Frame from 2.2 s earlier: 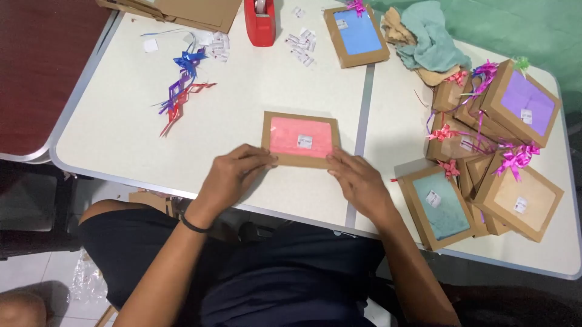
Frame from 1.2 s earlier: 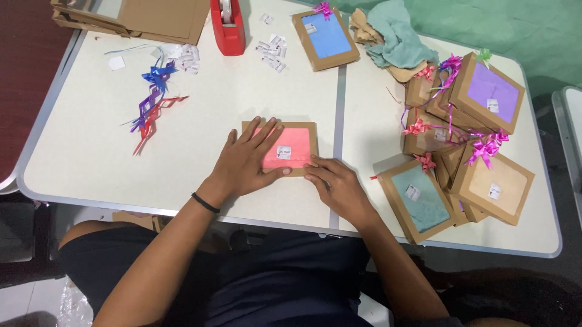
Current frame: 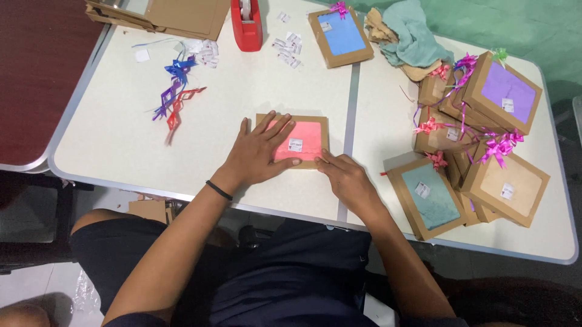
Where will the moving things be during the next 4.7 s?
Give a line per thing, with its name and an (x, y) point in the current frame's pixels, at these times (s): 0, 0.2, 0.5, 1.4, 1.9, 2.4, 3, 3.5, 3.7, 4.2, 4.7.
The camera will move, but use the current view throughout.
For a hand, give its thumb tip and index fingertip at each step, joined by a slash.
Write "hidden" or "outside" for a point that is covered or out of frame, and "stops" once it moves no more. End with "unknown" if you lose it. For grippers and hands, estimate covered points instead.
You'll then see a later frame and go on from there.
cardboard gift box with pink window: (292, 141) (292, 141) (292, 137) (287, 121) (282, 121) (281, 120) (279, 121) (280, 121) (280, 120) (282, 120) (288, 118)
piece of clear tape: hidden hidden hidden hidden hidden hidden hidden (247, 28) (251, 32) (265, 56) (291, 112)
left hand: (300, 161)/(295, 125) (296, 156)/(296, 125) (292, 163)/(294, 126) (279, 146)/(262, 108) (277, 146)/(261, 108) (275, 146)/(260, 107) (275, 147)/(259, 107) (273, 147)/(260, 106) (276, 146)/(259, 106) (275, 146)/(261, 105) (278, 145)/(264, 106)
right hand: (320, 166)/(317, 165) (319, 168)/(316, 165) (322, 155)/(318, 154) (268, 41)/(274, 48) (243, 14)/(249, 26) (245, 17)/(247, 23) (244, 30)/(251, 38) (241, 32)/(254, 36) (244, 39)/(255, 39) (262, 57)/(265, 58) (290, 117)/(291, 109)

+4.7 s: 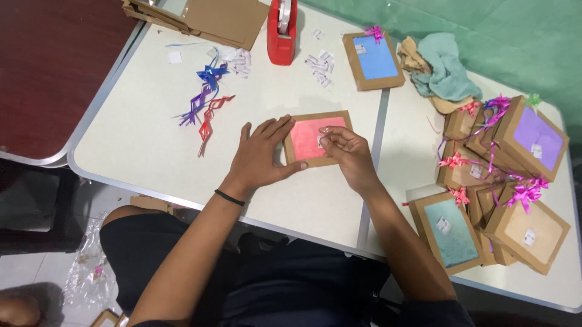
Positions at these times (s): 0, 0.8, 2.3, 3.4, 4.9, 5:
cardboard gift box with pink window: (318, 139) (307, 126) (294, 120) (297, 119) (285, 122) (285, 122)
piece of clear tape: (322, 133) (320, 153) (308, 158) (305, 153) (328, 140) (328, 140)
left hand: (306, 166)/(294, 124) (302, 174)/(296, 159) (302, 163)/(293, 155) (302, 156)/(306, 144) (291, 157)/(310, 155) (287, 157)/(307, 154)
right hand: (321, 138)/(321, 129) (319, 158)/(317, 146) (311, 161)/(307, 159) (304, 155)/(311, 150) (328, 144)/(326, 141) (328, 143)/(326, 141)

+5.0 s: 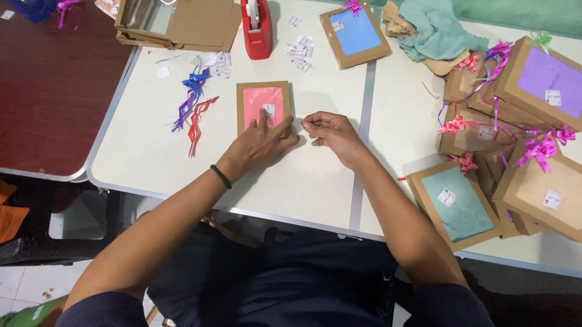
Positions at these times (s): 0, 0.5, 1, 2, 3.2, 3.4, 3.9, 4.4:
cardboard gift box with pink window: (265, 112) (262, 112) (264, 118) (266, 115) (290, 146) (286, 145) stops
piece of clear tape: (303, 122) (303, 123) (292, 147) (292, 138) hidden hidden hidden hidden
left hand: (272, 145)/(292, 140) (290, 152)/(299, 131) (280, 152)/(281, 141) (278, 154)/(276, 129) (266, 158)/(258, 147) (269, 157)/(252, 138) (236, 150)/(237, 125) (237, 144)/(236, 127)
right hand: (302, 125)/(302, 123) (304, 122)/(303, 122) (293, 149)/(290, 145) (292, 135)/(299, 122) (335, 108)/(326, 100) (339, 107)/(329, 96) (341, 111)/(321, 106) (340, 111)/(321, 108)

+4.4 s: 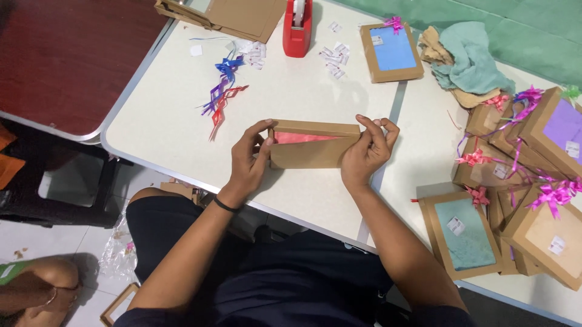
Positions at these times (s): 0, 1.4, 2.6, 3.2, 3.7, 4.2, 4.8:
cardboard gift box with pink window: (313, 144) (301, 144) (313, 137) (300, 137) (298, 136) (296, 138) (295, 128)
piece of clear tape: hidden hidden (350, 124) (350, 123) (344, 124) (341, 125) (336, 125)
left hand: (267, 139)/(268, 122) (260, 134)/(261, 129) (306, 142)/(309, 109) (313, 140)/(331, 121) (314, 140)/(333, 122) (321, 132)/(332, 123) (309, 102)/(304, 86)
right hand: (373, 125)/(356, 119) (334, 134)/(337, 122) (351, 124)/(352, 116) (357, 120)/(368, 98) (346, 130)/(362, 108) (342, 129)/(358, 111) (335, 129)/(357, 115)

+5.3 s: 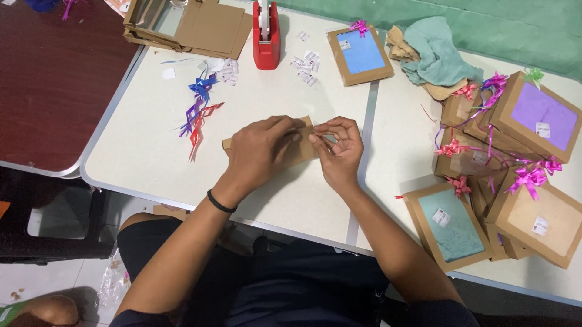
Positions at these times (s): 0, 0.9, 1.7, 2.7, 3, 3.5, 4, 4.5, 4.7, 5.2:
right hand: (311, 136)/(329, 124) (318, 129)/(327, 116) (319, 133)/(322, 119) (317, 135)/(327, 119) (315, 136)/(325, 117) (314, 137)/(318, 124) (312, 138)/(315, 127) (310, 136)/(317, 121) (309, 132)/(317, 123) (311, 137)/(310, 128)

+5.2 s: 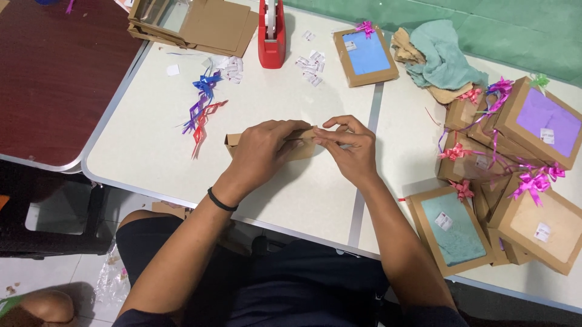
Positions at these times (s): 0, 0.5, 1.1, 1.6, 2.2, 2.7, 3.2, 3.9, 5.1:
cardboard gift box with pink window: (273, 145) (273, 147) (273, 148) (272, 147) (273, 146) (275, 144) (285, 140) (297, 127) (296, 134)
left hand: (297, 141)/(306, 126) (299, 144)/(306, 130) (300, 147)/(306, 134) (300, 148)/(306, 135) (299, 148)/(302, 128) (239, 146)/(221, 122) (251, 143)/(240, 124) (266, 152)/(253, 141) (258, 151)/(257, 152)
right hand: (316, 137)/(316, 128) (320, 136)/(318, 123) (317, 136)/(313, 128) (316, 144)/(312, 134) (314, 147)/(311, 132) (309, 145)/(316, 130) (309, 137)/(320, 114) (332, 122)/(337, 109) (328, 124)/(334, 110)

